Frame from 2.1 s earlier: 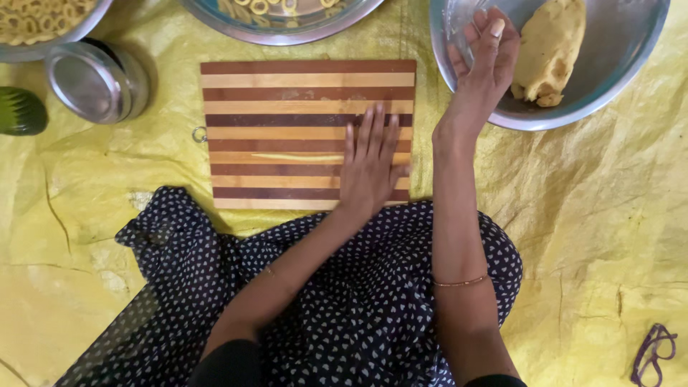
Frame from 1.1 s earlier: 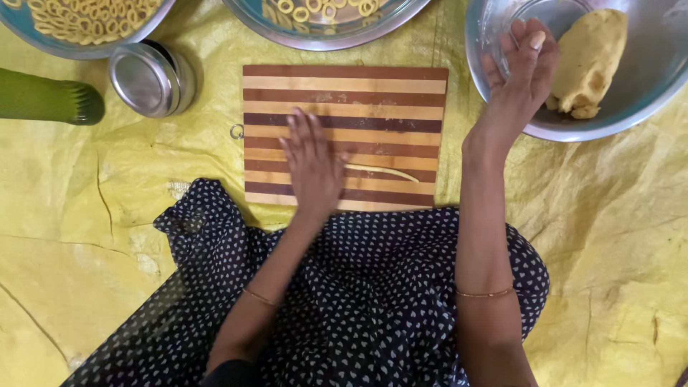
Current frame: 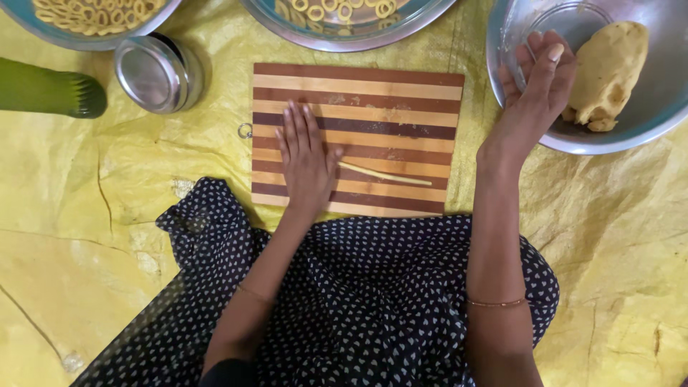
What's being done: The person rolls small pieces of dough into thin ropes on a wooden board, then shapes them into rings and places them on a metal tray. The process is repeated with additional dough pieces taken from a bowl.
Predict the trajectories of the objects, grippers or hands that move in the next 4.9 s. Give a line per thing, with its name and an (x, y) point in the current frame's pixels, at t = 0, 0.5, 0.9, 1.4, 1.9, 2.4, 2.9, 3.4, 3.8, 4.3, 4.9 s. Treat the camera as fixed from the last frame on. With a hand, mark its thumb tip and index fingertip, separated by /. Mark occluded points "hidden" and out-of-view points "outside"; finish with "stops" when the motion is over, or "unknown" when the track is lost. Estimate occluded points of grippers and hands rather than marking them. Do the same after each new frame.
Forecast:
thin yellow dough rope: (360, 170) (365, 145) (358, 167) (365, 125) (356, 180) (367, 126) (356, 169) (365, 131) (357, 173) (359, 129) (351, 168)
left hand: (341, 144)/(305, 107) (338, 94)/(297, 59) (387, 169)/(352, 126) (418, 66)/(382, 21) (399, 190)/(373, 143) (421, 73)/(385, 29) (433, 186)/(412, 135) (451, 85)/(419, 37) (448, 200)/(431, 147) (480, 76)/(450, 25) (348, 135)/(309, 100)

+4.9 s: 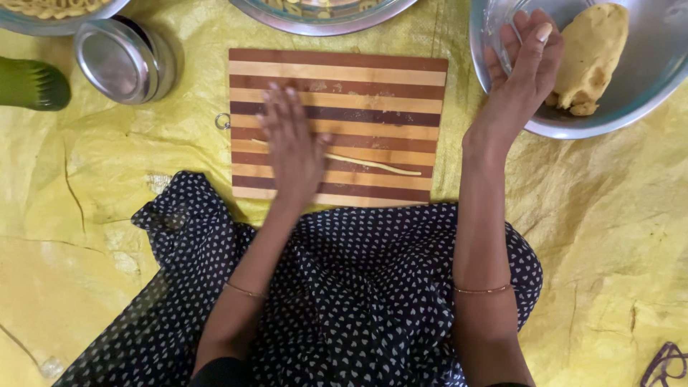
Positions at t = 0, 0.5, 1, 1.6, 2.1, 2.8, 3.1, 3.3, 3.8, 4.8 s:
thin yellow dough rope: (335, 157) (338, 129) (333, 164) (340, 146) (341, 140) (339, 168) (333, 151) (338, 123) (333, 171) (370, 142)
left hand: (332, 123)/(288, 86) (325, 64)/(282, 22) (379, 166)/(350, 122) (394, 121)/(365, 73) (437, 110)/(414, 59) (425, 194)/(407, 137) (454, 122)/(431, 71) (460, 68)/(427, 16) (405, 190)/(419, 166) (310, 127)/(309, 88)
right hand: (545, 39)/(533, 14) (538, 35)/(529, 11) (539, 39)/(531, 11) (546, 35)/(531, 13) (548, 32)/(535, 12) (550, 33)/(536, 10) (544, 33)/(554, 4) (544, 29)/(544, 3) (543, 32)/(551, 1) (560, 25)/outside

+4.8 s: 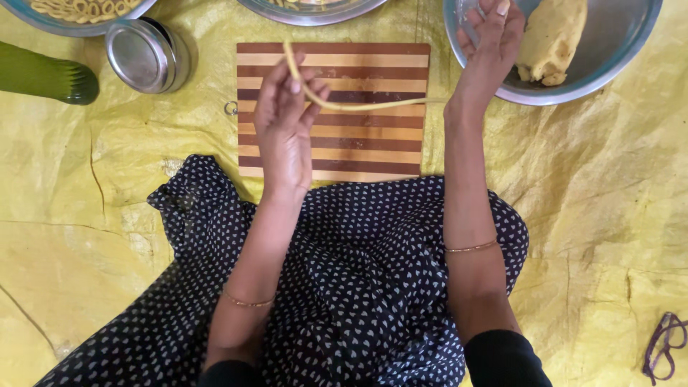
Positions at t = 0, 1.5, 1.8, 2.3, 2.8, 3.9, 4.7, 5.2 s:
thin yellow dough rope: (353, 108) (273, 243) (293, 229) (264, 253) (287, 218) (265, 238) (261, 247) (263, 247)
left hand: (302, 92)/(301, 64) (224, 57)/(230, 50) (230, 123)/(234, 113) (276, 141)/(284, 136) (289, 144)/(292, 136) (281, 134)/(283, 125) (280, 149)/(283, 138) (279, 143)/(283, 134)
right hand: (504, 11)/outside (303, 163)/(301, 152) (311, 159)/(305, 145) (280, 162)/(283, 150) (297, 135)/(294, 129) (290, 149)/(289, 144) (298, 145)/(295, 140) (296, 148)/(295, 143)

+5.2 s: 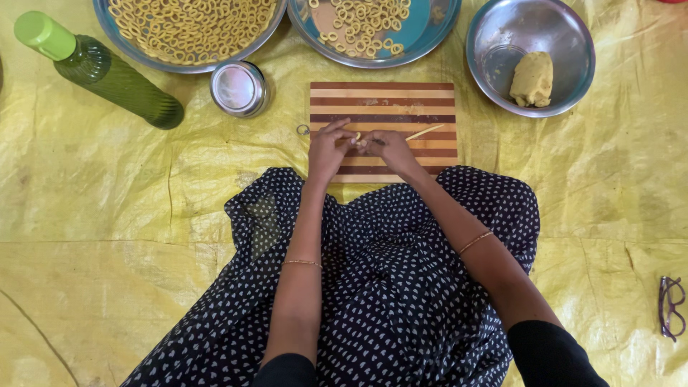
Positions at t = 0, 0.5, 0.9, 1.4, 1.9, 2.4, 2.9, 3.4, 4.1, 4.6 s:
thin yellow dough rope: (400, 141) (400, 140) (398, 142) (399, 144) (399, 144) (399, 144) (399, 144) (399, 144) (393, 144) (395, 128)
small dough ring: (357, 138) (356, 140) (340, 128) (342, 123) (343, 124) (340, 123) (336, 122) hidden hidden hidden
left hand: (355, 141)/(358, 135) (352, 142)/(354, 139) (338, 131)/(340, 128) (339, 126)/(340, 123) (344, 124)/(346, 121) (362, 150)/(360, 152) (335, 122)/(335, 122) (331, 120)/(333, 119) (354, 147)/(358, 145) (363, 156)/(365, 153)
right hand: (365, 145)/(361, 146) (365, 144)/(361, 146) (359, 152)/(350, 143) (361, 159)/(354, 144) (368, 159)/(359, 142) (366, 158)/(358, 140) (372, 176)/(359, 172) (374, 159)/(369, 147) (372, 154)/(370, 151) (383, 138)/(380, 130)

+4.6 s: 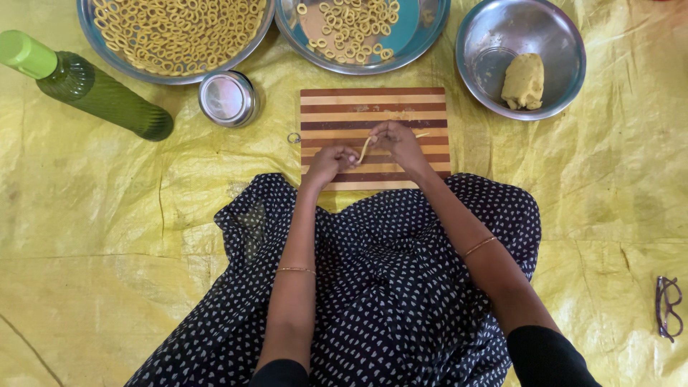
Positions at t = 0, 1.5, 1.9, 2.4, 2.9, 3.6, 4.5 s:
thin yellow dough rope: (385, 133) (368, 145) (367, 143) (378, 144) (371, 155) stops
small dough ring: hidden (351, 135) (352, 135) (335, 132) (327, 130) (335, 139) (340, 137)
left hand: (356, 161)/(358, 158) (349, 139)/(349, 133) (350, 142)/(352, 133) (335, 134)/(339, 131) (330, 130)/(332, 130) (328, 123)/(341, 130) (340, 137)/(343, 136)
right hand: (375, 143)/(372, 135) (365, 146)/(356, 143) (365, 146)/(359, 146) (366, 149)/(357, 146) (355, 168)/(344, 144) stops

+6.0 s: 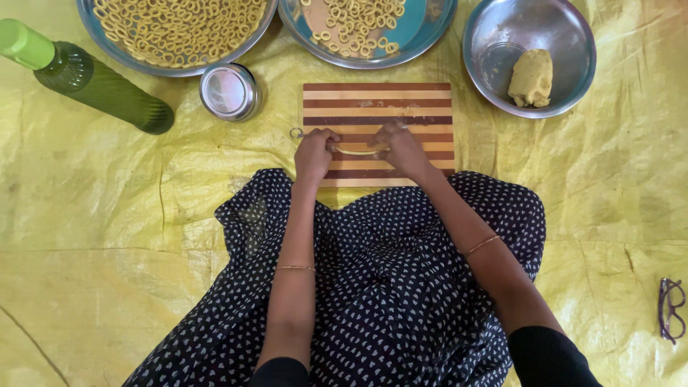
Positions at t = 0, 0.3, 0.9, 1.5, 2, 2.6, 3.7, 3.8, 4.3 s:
thin yellow dough rope: (371, 153) (370, 153) (374, 132) (367, 150) (374, 150) (380, 155) (356, 163) stops
small dough ring: hidden hidden hidden hidden (362, 143) (366, 142) (335, 132) stops
left hand: (328, 146)/(335, 139) (351, 147)/(356, 141) (359, 156)/(363, 154) (357, 147)/(357, 143) (362, 146)/(361, 141) (363, 147)/(366, 139) (335, 132)/(337, 130) stops
right hand: (377, 157)/(373, 144) (372, 154)/(370, 150) (381, 137)/(376, 129) (371, 153)/(366, 147) (374, 149)/(368, 145) (375, 145)/(373, 139) (361, 162)/(354, 149) stops

